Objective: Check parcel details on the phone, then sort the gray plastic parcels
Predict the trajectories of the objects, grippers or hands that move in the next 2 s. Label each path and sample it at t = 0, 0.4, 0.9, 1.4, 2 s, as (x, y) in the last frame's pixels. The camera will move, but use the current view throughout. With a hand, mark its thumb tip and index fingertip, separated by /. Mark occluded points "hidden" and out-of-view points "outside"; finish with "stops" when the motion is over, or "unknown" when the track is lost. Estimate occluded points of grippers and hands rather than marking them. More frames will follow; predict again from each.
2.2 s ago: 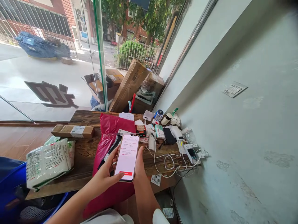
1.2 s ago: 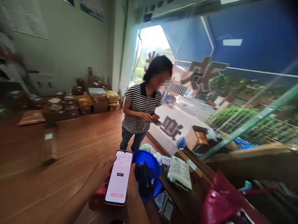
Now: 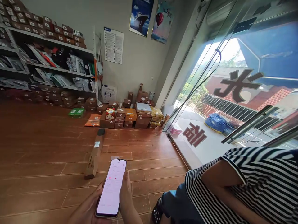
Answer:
smartphone: (112, 187) (106, 156) (105, 138) (107, 134) (107, 130)
left hand: (104, 185)/(108, 179) (100, 154)/(104, 151) (100, 136)/(105, 137) (102, 129)/(107, 134) unknown
right hand: (127, 169)/(115, 171) (115, 149)/(108, 152) (109, 130)/(107, 136) (112, 128)/(109, 134) (115, 126)/(110, 132)

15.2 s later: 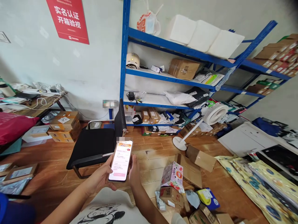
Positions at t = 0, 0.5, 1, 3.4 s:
smartphone: (121, 161) (122, 163) (120, 161) outside
left hand: (113, 172)/(116, 153) (116, 173)/(118, 154) (113, 172)/(115, 154) outside
right hand: (134, 153)/(123, 155) (124, 148)/(128, 146) (134, 148)/(122, 149) outside

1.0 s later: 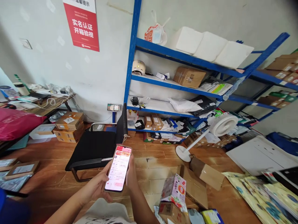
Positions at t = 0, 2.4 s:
smartphone: (118, 168) (5, 120)
left hand: (110, 179)/(114, 160) (2, 119)/(8, 119)
right hand: (133, 155)/(122, 155) (10, 119)/(7, 114)

